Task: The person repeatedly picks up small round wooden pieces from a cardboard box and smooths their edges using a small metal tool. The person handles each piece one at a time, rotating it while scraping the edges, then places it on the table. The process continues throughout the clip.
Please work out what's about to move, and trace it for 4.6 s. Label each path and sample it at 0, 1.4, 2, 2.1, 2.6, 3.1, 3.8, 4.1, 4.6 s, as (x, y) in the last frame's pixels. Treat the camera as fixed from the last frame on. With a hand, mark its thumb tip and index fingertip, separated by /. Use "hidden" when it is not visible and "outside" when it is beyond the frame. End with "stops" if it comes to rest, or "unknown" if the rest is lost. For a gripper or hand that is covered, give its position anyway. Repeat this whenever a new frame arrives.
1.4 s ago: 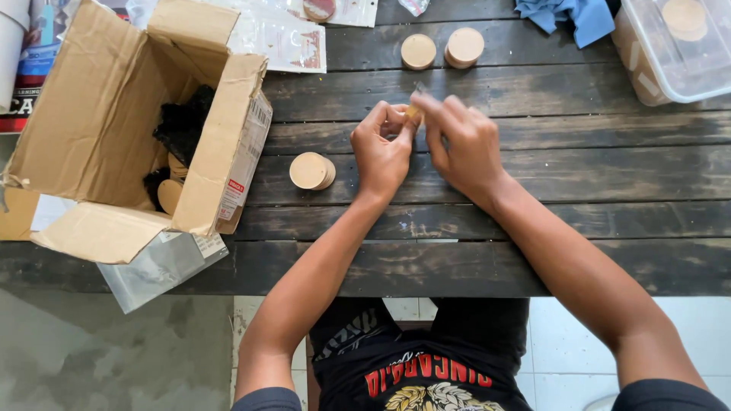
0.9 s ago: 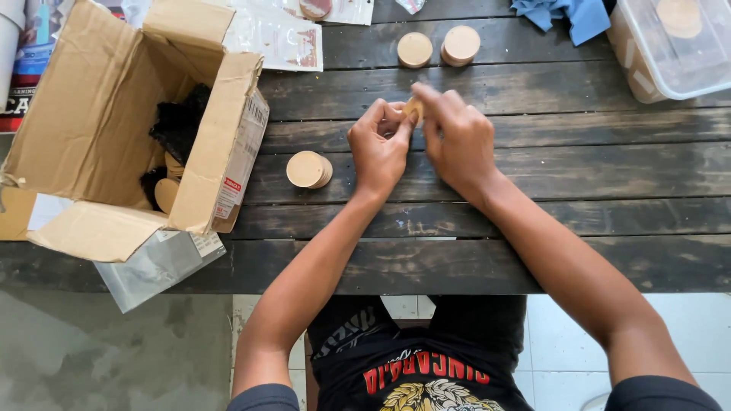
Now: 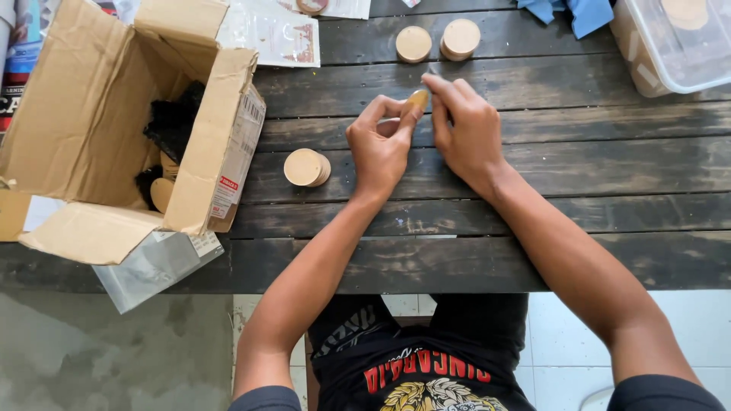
small dark scraping tool: (435, 78) (443, 73) (432, 79) (440, 70) (436, 73) (423, 83) (441, 71) (434, 79) (416, 94)
left hand: (418, 106)/(409, 122) (414, 103)/(406, 107) (417, 110)/(403, 127) (419, 108)/(402, 128) (421, 110)/(402, 131) (416, 107)/(401, 128) (425, 107)/(415, 105) (419, 108)/(408, 115) (416, 114)/(402, 126)
right hand: (436, 97)/(425, 76) (445, 98)/(433, 74) (434, 100)/(422, 78) (442, 92)/(430, 72) (437, 93)/(425, 76) (429, 101)/(414, 83) (443, 98)/(432, 76) (433, 102)/(422, 83) (416, 118)/(403, 101)

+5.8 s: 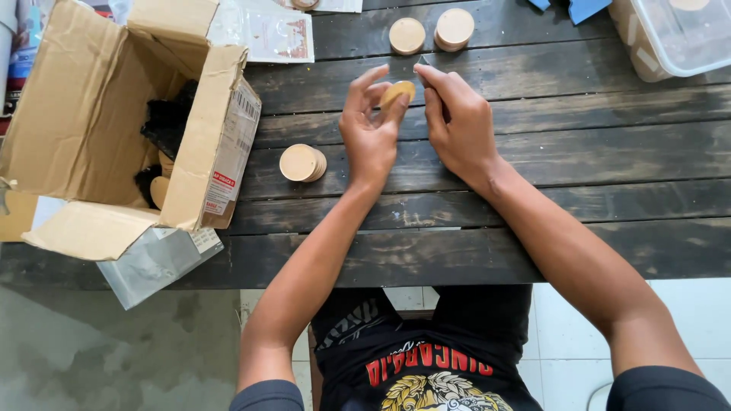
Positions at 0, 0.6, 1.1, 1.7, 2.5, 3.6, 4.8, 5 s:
round wooden disc: (397, 94) (405, 99) (406, 102) (408, 105) (403, 98) (403, 100) (396, 84) (393, 82)
small dark scraping tool: (425, 67) (421, 71) (408, 86) (412, 83) (426, 67) (410, 77) (482, 38) (479, 35)
left hand: (408, 94)/(387, 69) (412, 99)/(397, 112) (407, 103)/(396, 118) (411, 106)/(402, 110) (411, 98)/(390, 118) (406, 97)/(393, 105) (395, 85)/(386, 69) (414, 91)/(387, 66)
right hand: (429, 89)/(417, 68) (426, 99)/(411, 76) (419, 109)/(400, 92) (418, 107)/(400, 92) (430, 87)/(416, 70) (421, 99)/(405, 84) (486, 52)/(478, 29) (482, 53)/(473, 32)

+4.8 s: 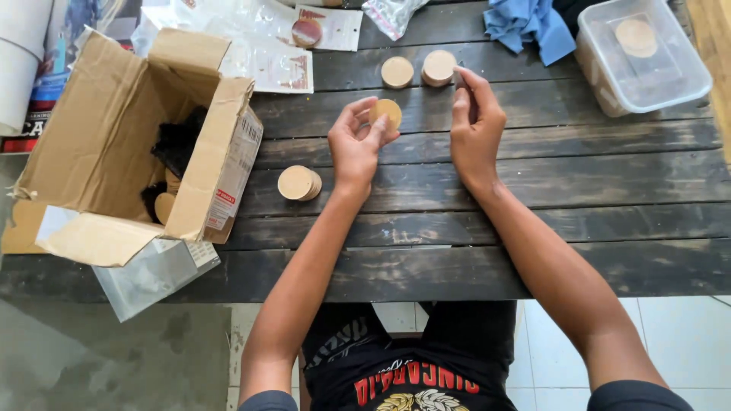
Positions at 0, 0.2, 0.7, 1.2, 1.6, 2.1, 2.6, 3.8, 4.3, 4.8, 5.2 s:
round wooden disc: (386, 115) (384, 113) (403, 67) (401, 68) stops
round wooden disc: (295, 183) (295, 183) (295, 183) (295, 183) (295, 183) (295, 183) (295, 183) (421, 124) (406, 126) (404, 121) (403, 118)
small dark scraping tool: (460, 79) (457, 76) (457, 75) (455, 77) (452, 78) (449, 81) (443, 81) (454, 83) (429, 91) (419, 102) (420, 97)
left hand: (385, 116)/(377, 102) (402, 122)/(378, 100) (419, 78)/(399, 55) (407, 79)/(411, 58) (399, 70)/(407, 68) (403, 92)/(382, 39) (317, 201)/(309, 159) (435, 139)/(418, 102) (416, 121)/(403, 104) (412, 119)/(399, 124) (410, 122)/(395, 127)
right hand: (464, 90)/(456, 71) (460, 91)/(452, 73) (458, 95)/(451, 74) (456, 95)/(449, 76) (455, 96)/(446, 78) (452, 96)/(442, 79) (447, 95)/(438, 80) (459, 97)/(449, 76) (436, 109)/(424, 90) (423, 117)/(410, 102) (423, 110)/(410, 97)

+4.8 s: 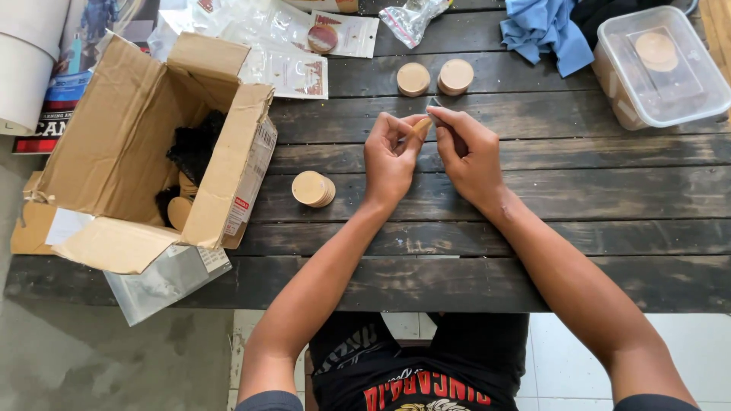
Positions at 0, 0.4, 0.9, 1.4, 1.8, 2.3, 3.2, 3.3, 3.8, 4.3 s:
small dark scraping tool: (436, 111) (438, 106) (423, 113) (419, 115) (436, 103) (438, 104) (439, 102) (425, 114) (430, 109) (427, 115)
left hand: (427, 127)/(414, 132) (424, 130)/(410, 135) (420, 128)/(406, 133) (420, 129)/(405, 135) (419, 124)/(408, 109) (421, 129)/(415, 124) (421, 129)/(408, 132) (421, 129)/(408, 132) (423, 127)/(418, 116) (423, 128)/(417, 121)
right hand: (440, 126)/(427, 110) (440, 119)/(428, 105) (427, 132)/(412, 117) (421, 136)/(409, 122) (440, 121)/(428, 101) (439, 122)/(427, 105) (441, 119)/(428, 102) (426, 133)/(412, 117) (433, 129)/(420, 111) (429, 131)/(414, 113)

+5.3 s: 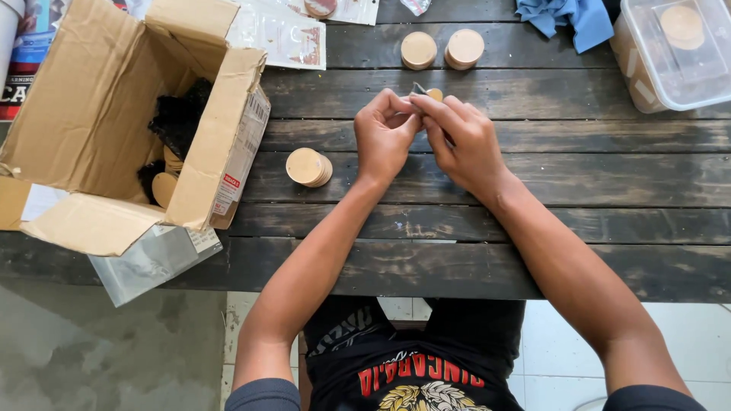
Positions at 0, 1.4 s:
small dark scraping tool: (419, 92) (463, 74)
right hand: (426, 116)/(414, 98) (454, 99)/(458, 78)

